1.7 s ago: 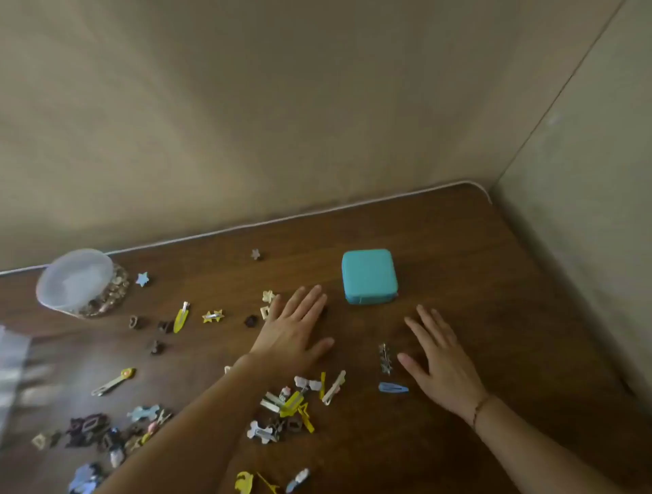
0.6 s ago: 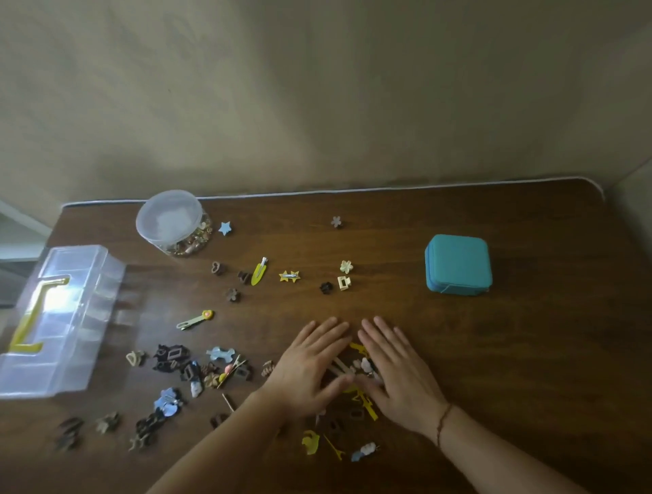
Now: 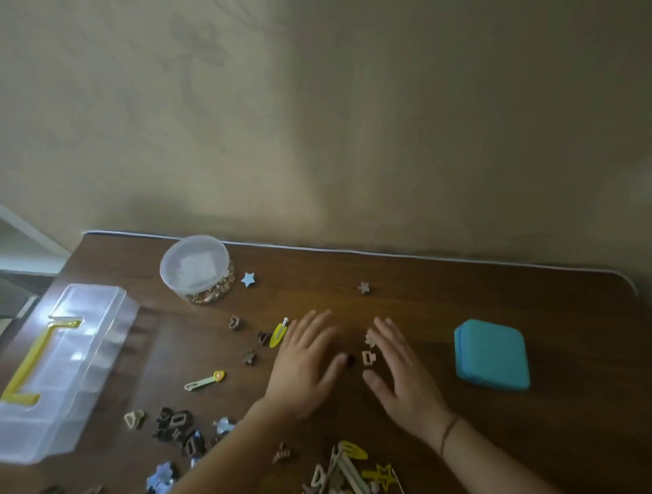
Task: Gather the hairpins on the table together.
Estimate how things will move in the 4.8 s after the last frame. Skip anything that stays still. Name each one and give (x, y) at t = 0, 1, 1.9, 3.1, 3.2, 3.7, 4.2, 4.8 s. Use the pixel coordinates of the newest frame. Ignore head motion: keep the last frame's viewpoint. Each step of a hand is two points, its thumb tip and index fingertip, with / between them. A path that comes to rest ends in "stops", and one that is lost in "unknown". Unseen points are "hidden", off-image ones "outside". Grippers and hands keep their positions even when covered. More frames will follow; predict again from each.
pile of assorted hair clips: (348, 472) (354, 493) (316, 453) outside outside outside (340, 492) outside
left hand: (343, 351)/(340, 325) (366, 425)/(362, 365) (223, 338)/(221, 300) (158, 448)/(177, 400) (109, 463)/(131, 419) outside/(120, 453) outside/(254, 457) outside/(297, 434)
right hand: (361, 367)/(365, 325) (356, 450)/(342, 401) (241, 306)/(243, 271) (185, 451)/(188, 405) (140, 459)/(148, 403) (129, 486)/(125, 440) outside/(253, 474) outside/(345, 451)

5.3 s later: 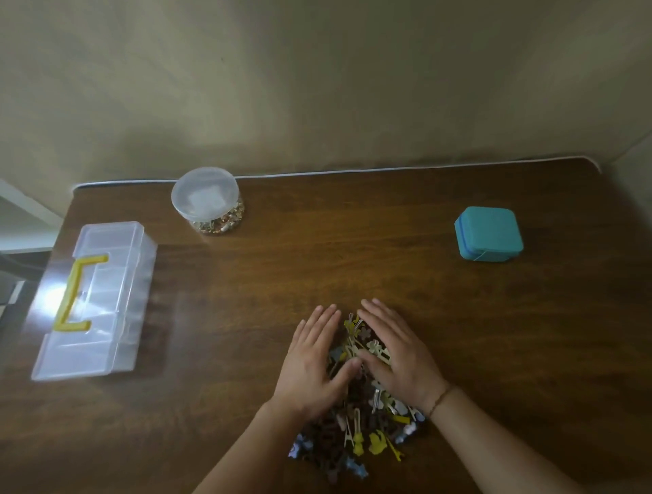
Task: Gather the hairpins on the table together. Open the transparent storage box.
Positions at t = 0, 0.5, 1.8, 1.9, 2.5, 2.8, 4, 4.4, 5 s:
transparent storage box with yellow handle: (98, 300) (98, 300) (143, 327) (170, 329) (313, 273) (317, 273) (317, 280) (316, 286) (314, 306)
pile of assorted hair clips: (357, 402) (359, 410) (347, 391) stops
left hand: (358, 354)/(340, 307) (349, 372)/(337, 328) (165, 336)/(117, 290) (189, 348)/(144, 293) (328, 295)/(300, 234) (335, 293)/(306, 234) (291, 342)/(245, 247) (290, 346)/(230, 272) (273, 365)/(220, 283)
right hand: (357, 346)/(357, 307) (350, 370)/(349, 329) (193, 304)/(202, 292) (221, 295)/(228, 293) (351, 273)/(362, 268) (365, 290)/(374, 262) (317, 324)/(323, 339) (292, 321)/(293, 339) (379, 287)/(390, 296)

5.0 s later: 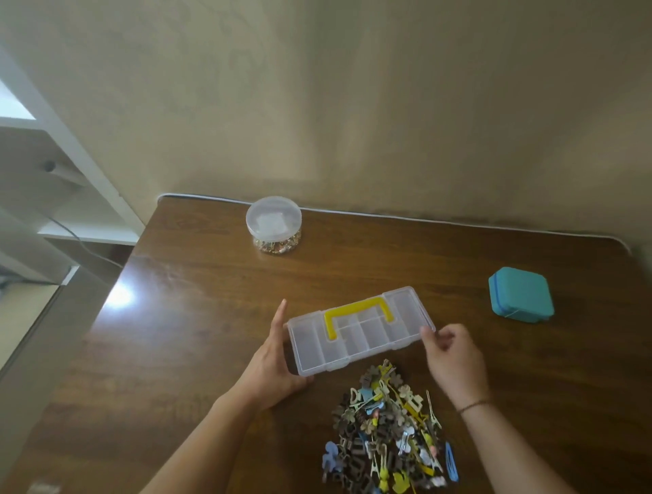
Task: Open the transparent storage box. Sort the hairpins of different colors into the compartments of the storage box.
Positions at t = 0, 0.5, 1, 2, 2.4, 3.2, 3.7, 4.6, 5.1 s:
transparent storage box with yellow handle: (361, 332) (365, 337) (364, 338) (349, 355) (358, 348) (353, 354) (360, 352) (344, 356) (359, 350)
cream hair clip with round yellow tip: hidden hidden (369, 402) (305, 369) stops
light blue bone-shaped hair clip: hidden hidden hidden (365, 423) (365, 423) (365, 423) (375, 417) (315, 360) (315, 360)
left hand: (317, 380)/(284, 298) (327, 382)/(293, 296) (307, 318)/(315, 300) (298, 328)/(310, 310) (306, 336)/(316, 320) (304, 338)/(316, 318) (304, 335)/(316, 318) stops
right hand: (423, 325)/(430, 335) (438, 288)/(428, 287) (371, 415)/(365, 403) (304, 350)/(300, 345) (311, 396)/(304, 374) (345, 409)/(351, 402) (360, 422)/(356, 417) (323, 366)/(328, 368) (388, 376)/(382, 365)

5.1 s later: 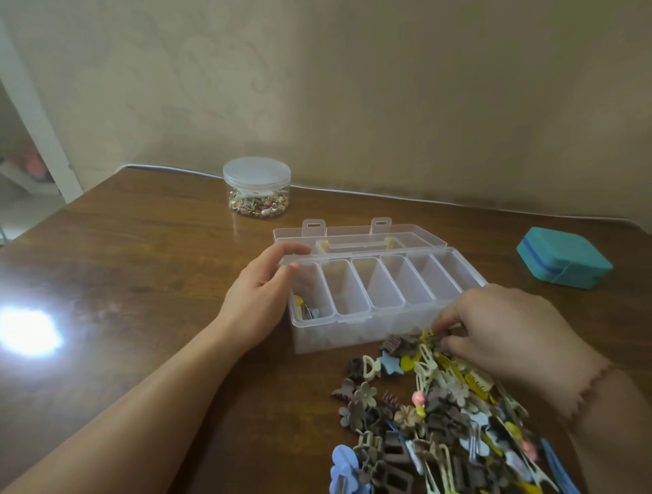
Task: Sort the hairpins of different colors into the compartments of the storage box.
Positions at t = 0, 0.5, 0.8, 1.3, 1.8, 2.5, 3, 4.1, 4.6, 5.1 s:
transparent storage box with yellow handle: (379, 293) (381, 293) (380, 293) (382, 291) (382, 290) (375, 291) (385, 288) (399, 295) stops
yellow double-star hair clip: hidden hidden (432, 351) (231, 384) (230, 394) (317, 318) stops
hair clip with pink and yellow beads: (419, 401) (419, 401) (419, 401) (419, 401) (419, 401) (419, 401) (419, 401) (419, 401) (429, 394) (407, 384)
left hand: (293, 263)/(314, 250) (293, 264)/(314, 253) (296, 263)/(316, 251) (298, 259)/(317, 249) (292, 258)/(304, 243) (288, 258)/(306, 223) (336, 321)/(328, 244) (345, 330)/(331, 237) stops
right hand: (427, 330)/(414, 321) (422, 346)/(396, 325) (425, 340)/(436, 352) (335, 387)/(316, 372) (223, 405)/(224, 381) (410, 354)/(387, 354) (411, 350)/(416, 346) (390, 378)/(368, 362) (425, 373)/(385, 360) (403, 381)/(386, 364)

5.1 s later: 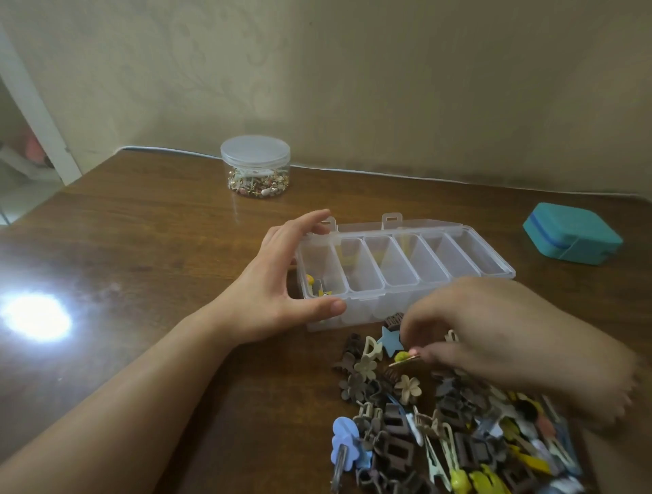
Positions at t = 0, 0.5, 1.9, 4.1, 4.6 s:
transparent storage box with yellow handle: (401, 271) (399, 271) (397, 271) (396, 271) (378, 264)
hair clip with pink and yellow beads: (407, 356) (404, 356) (313, 279) stops
periwinkle flower hair clip: (344, 446) (344, 446) (344, 446) hidden (321, 286)
right hand: (404, 353)/(387, 337) (397, 354)/(386, 332) (389, 353)/(369, 343) unknown

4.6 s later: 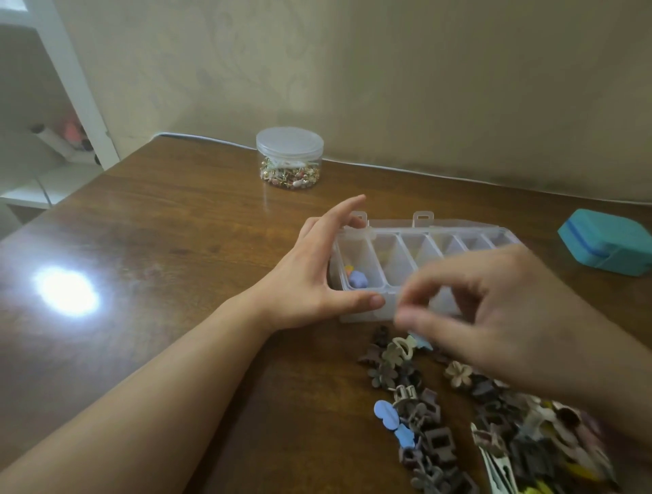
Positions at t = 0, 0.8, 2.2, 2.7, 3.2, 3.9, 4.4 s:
transparent storage box with yellow handle: (418, 261) (419, 261) (417, 272) (437, 273) (440, 277) (421, 273) (440, 275)
blue hair clip with rounded ornament: (389, 418) (403, 286) (395, 276) hidden hidden hidden hidden
blue double-star hair clip: hidden hidden hidden outside (467, 394) (427, 257) hidden
right hand: (391, 325)/(392, 322) (403, 291)/(396, 279) (414, 263)/(409, 237) outside unknown

